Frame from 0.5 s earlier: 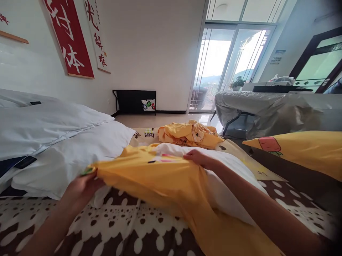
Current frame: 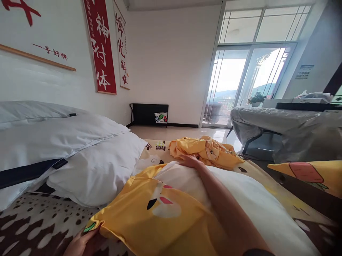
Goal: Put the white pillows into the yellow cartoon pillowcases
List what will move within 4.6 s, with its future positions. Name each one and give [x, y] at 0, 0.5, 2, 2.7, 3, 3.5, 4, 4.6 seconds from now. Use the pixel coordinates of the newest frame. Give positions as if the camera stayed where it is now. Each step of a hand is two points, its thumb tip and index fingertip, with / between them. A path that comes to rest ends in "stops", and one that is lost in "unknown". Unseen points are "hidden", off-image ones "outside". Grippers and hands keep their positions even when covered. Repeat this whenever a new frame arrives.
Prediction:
yellow cartoon pillowcase: [155, 212] [151, 202] [173, 170] [168, 145] [160, 164] [173, 150] [183, 155] [165, 164]
white pillow: [235, 203] [228, 195] [268, 208] [261, 170] [248, 196] [224, 186] [242, 193] [234, 205]
right hand: [180, 160]/[180, 156] [185, 159]/[184, 158] [200, 166]/[194, 152] [213, 125]/[212, 118] [203, 161]/[203, 152] [232, 128]/[226, 122] [258, 127]/[252, 130] [193, 165]/[187, 153]

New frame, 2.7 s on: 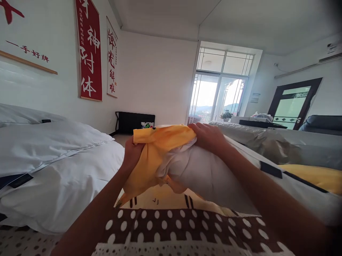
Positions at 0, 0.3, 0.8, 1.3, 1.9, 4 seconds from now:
yellow cartoon pillowcase: [152, 155] [144, 174] [157, 160] [166, 164] [150, 173] [153, 176]
white pillow: [224, 174] [219, 199] [201, 192] [214, 197] [209, 209] [209, 201]
left hand: [145, 140]/[145, 141] [139, 151]/[140, 151] [148, 154]/[146, 148] [149, 153]/[148, 150] [143, 154]/[140, 141] [131, 147]/[126, 144]
right hand: [190, 137]/[190, 131] [184, 170]/[184, 161] [206, 140]/[201, 135] [223, 140]/[220, 142] [175, 173]/[170, 163] [174, 173]/[176, 166]

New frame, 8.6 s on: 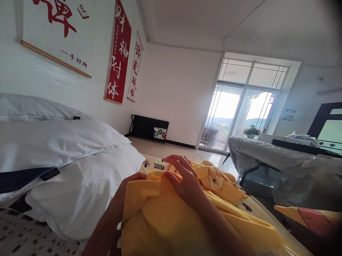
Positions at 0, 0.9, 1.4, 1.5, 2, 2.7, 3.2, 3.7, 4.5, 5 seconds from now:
yellow cartoon pillowcase: [168, 217] [169, 205] [162, 211] [161, 215] [164, 213] [161, 216] [181, 213] [201, 228] [185, 203] [193, 199]
right hand: [166, 173]/[161, 166] [176, 161]/[178, 161] [162, 178]/[161, 158] [145, 180]/[145, 175] [150, 167]/[152, 170] [140, 175]/[147, 180] [169, 163]/[166, 167] [183, 167]/[174, 162] [190, 170]/[186, 153] unknown

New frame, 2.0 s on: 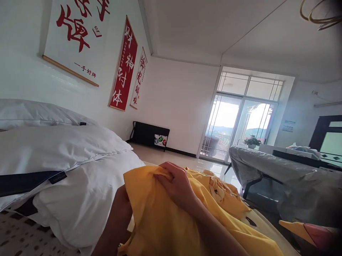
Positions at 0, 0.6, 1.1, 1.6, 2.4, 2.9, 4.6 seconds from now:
yellow cartoon pillowcase: [168, 217] [166, 220] [184, 219] [203, 234] [188, 210] [195, 205] [167, 197]
left hand: [150, 198]/[140, 199] [135, 182]/[139, 176] [162, 191]/[163, 191] [183, 196]/[177, 189] [175, 149]/[169, 151] [172, 138]/[165, 150] [149, 146]/[144, 148]
right hand: [156, 173]/[157, 176] [146, 180]/[153, 185] [173, 169]/[170, 173] [186, 174]/[177, 169] [192, 178]/[188, 161] unknown

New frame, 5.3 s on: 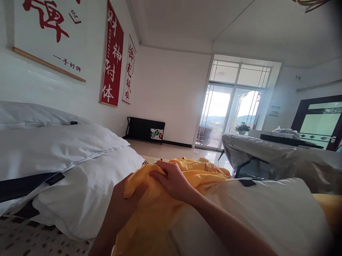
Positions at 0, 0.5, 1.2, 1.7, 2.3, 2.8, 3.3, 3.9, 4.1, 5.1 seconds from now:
yellow cartoon pillowcase: [152, 206] [146, 213] [152, 218] [154, 221] [158, 219] [159, 205] [161, 196] [168, 203] [167, 201] [162, 199]
white pillow: [246, 217] [239, 219] [249, 220] [249, 219] [250, 218] [253, 222] [297, 252] outside outside [303, 252]
right hand: [150, 172]/[160, 180] [146, 170]/[147, 175] [149, 184]/[154, 194] [155, 190]/[156, 200] [154, 187]/[155, 198] [173, 173]/[170, 160] [197, 153]/[198, 161] [200, 153]/[197, 158] [194, 156]/[192, 157] [178, 155]/[175, 154]

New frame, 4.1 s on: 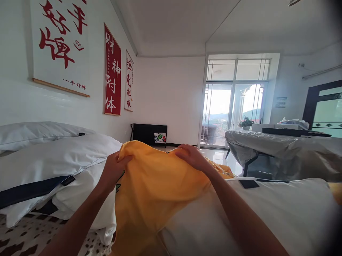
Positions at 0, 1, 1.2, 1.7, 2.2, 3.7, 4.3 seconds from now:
white pillow: [246, 219] [243, 213] [241, 212] [244, 214] [242, 214] [238, 209] [244, 208]
left hand: [135, 155]/[132, 159] [136, 150]/[136, 152] [136, 150]/[135, 153] [140, 151]/[138, 151] [143, 150]/[140, 150] [140, 150]/[139, 151] [139, 150]/[139, 152]
right hand: [175, 152]/[176, 154] [166, 153]/[164, 153] [176, 150]/[176, 152] [163, 161]/[161, 162] [158, 161]/[159, 163] [165, 157]/[162, 162] [158, 164]/[157, 169]

